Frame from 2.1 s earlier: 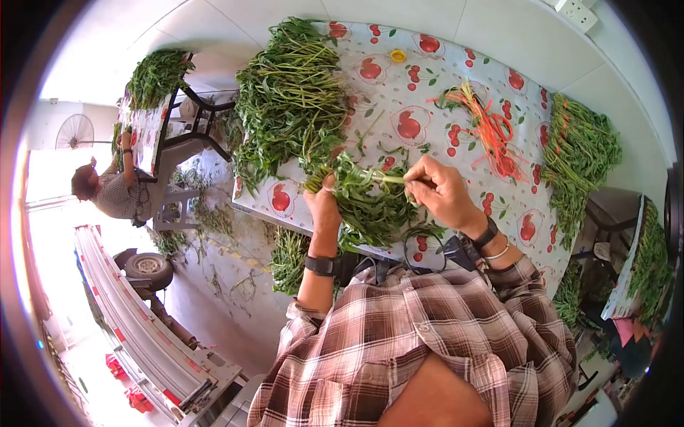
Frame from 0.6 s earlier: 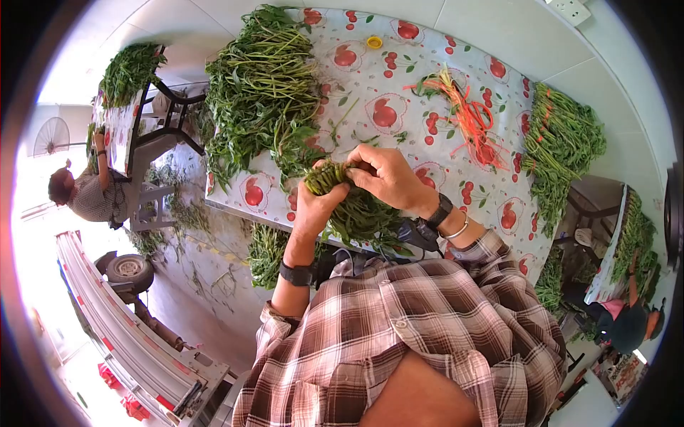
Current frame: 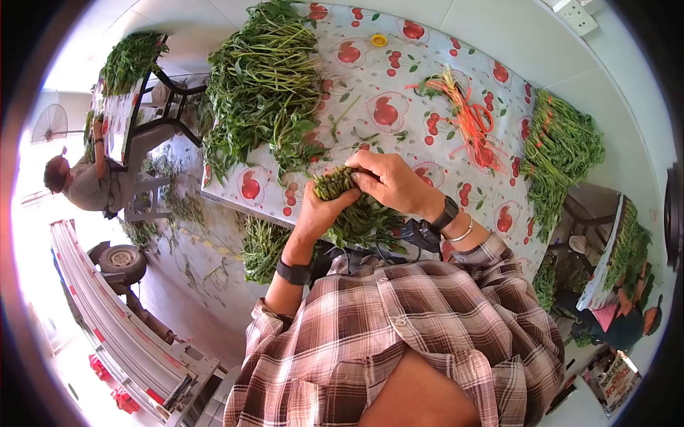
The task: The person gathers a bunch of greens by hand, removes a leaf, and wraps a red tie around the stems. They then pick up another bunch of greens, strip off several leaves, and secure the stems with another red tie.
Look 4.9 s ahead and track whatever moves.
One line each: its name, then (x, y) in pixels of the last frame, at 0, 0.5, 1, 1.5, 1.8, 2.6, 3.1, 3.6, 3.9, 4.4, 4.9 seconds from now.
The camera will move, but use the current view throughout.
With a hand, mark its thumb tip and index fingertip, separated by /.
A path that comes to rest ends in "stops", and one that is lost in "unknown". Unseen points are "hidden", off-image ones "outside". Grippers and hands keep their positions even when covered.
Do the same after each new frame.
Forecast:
bunch of leafy greens: (353, 208) (328, 221) (262, 234) (284, 214) (346, 206) (381, 210) (375, 212) (371, 230) (383, 218) (391, 195) (408, 216)
thin green stem: (345, 113) (345, 113) (342, 117) (344, 131) (311, 151) hidden hidden hidden hidden hidden hidden
left hand: (357, 192)/(353, 182) (313, 217)/(311, 214) (193, 244)/(197, 242) (260, 191)/(265, 191) (349, 186)/(348, 181) (390, 190)/(387, 168) (381, 188)/(379, 170) (373, 201)/(370, 192) (382, 186)/(381, 177) (396, 156)/(390, 152) (410, 232)/(412, 168)
right hand: (356, 178)/(351, 167) (348, 141)/(340, 128) (359, 108)/(355, 102) (369, 130)/(360, 127) (377, 157)/(364, 154) (406, 174)/(397, 171) (382, 176)/(387, 177) (341, 217)/(326, 186) (382, 175)/(351, 140) (377, 217)/(378, 163) (390, 232)/(378, 201)

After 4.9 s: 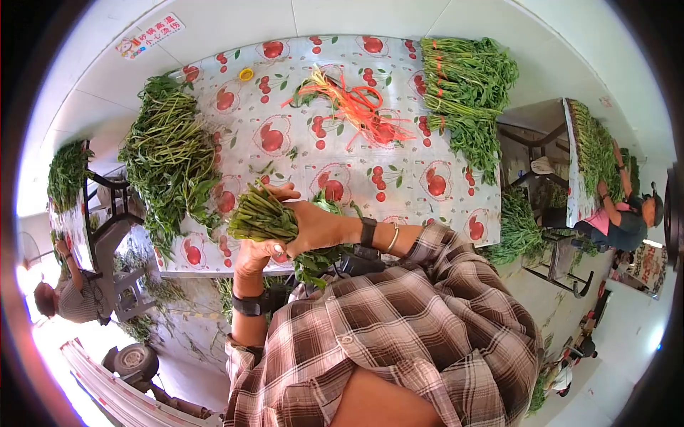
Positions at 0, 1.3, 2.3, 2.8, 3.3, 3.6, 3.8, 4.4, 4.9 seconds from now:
bunch of leafy greens: (291, 233) (285, 231) (258, 238) (271, 241) (275, 243) (276, 246) (279, 245) (289, 236) (288, 234)
red tie: hidden (390, 121) (301, 145) (277, 204) (292, 197) (304, 198) (313, 199) (330, 200) (328, 199)
left hand: (282, 251)/(277, 187) (244, 219)/(238, 212) (253, 227)/(257, 206) (280, 224)/(278, 212) (285, 216)/(280, 211) (309, 214)/(303, 207) (328, 222)/(322, 222) (346, 220)/(327, 205) (339, 214)/(326, 195)
right hand: (286, 253)/(266, 230) (398, 118)/(397, 117) (308, 148)/(311, 152) (280, 203)/(280, 204) (313, 194)/(309, 191) (300, 218)/(295, 217) (308, 212)/(307, 209) (331, 203)/(333, 201) (329, 198)/(331, 196)

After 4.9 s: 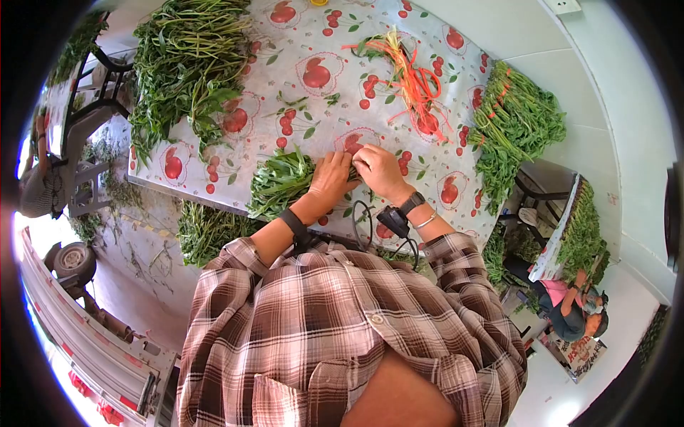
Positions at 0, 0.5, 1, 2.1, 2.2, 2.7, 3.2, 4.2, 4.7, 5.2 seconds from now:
bunch of leafy greens: (294, 181) (298, 183) (304, 186) (306, 187) (306, 189) (312, 187) stops
red tie: (353, 162) (354, 160) (354, 160) (355, 163) (354, 165) (357, 161) (365, 171) (363, 165) (359, 171) (360, 165)
left hand: (354, 181)/(350, 157) (349, 164)/(350, 150) (347, 157)/(338, 145) (355, 168)/(358, 162) (355, 171)/(359, 165) (353, 170)/(355, 169) (356, 168)/(359, 168) stops
right hand: (356, 163)/(359, 162) (358, 166)/(359, 160) (360, 166)/(361, 162) (357, 163)/(363, 163) (356, 166)/(363, 166) (357, 163)/(365, 163) (375, 177)/(376, 173) (378, 163)/(377, 161) (394, 220)/(393, 216) (363, 171)/(368, 169)

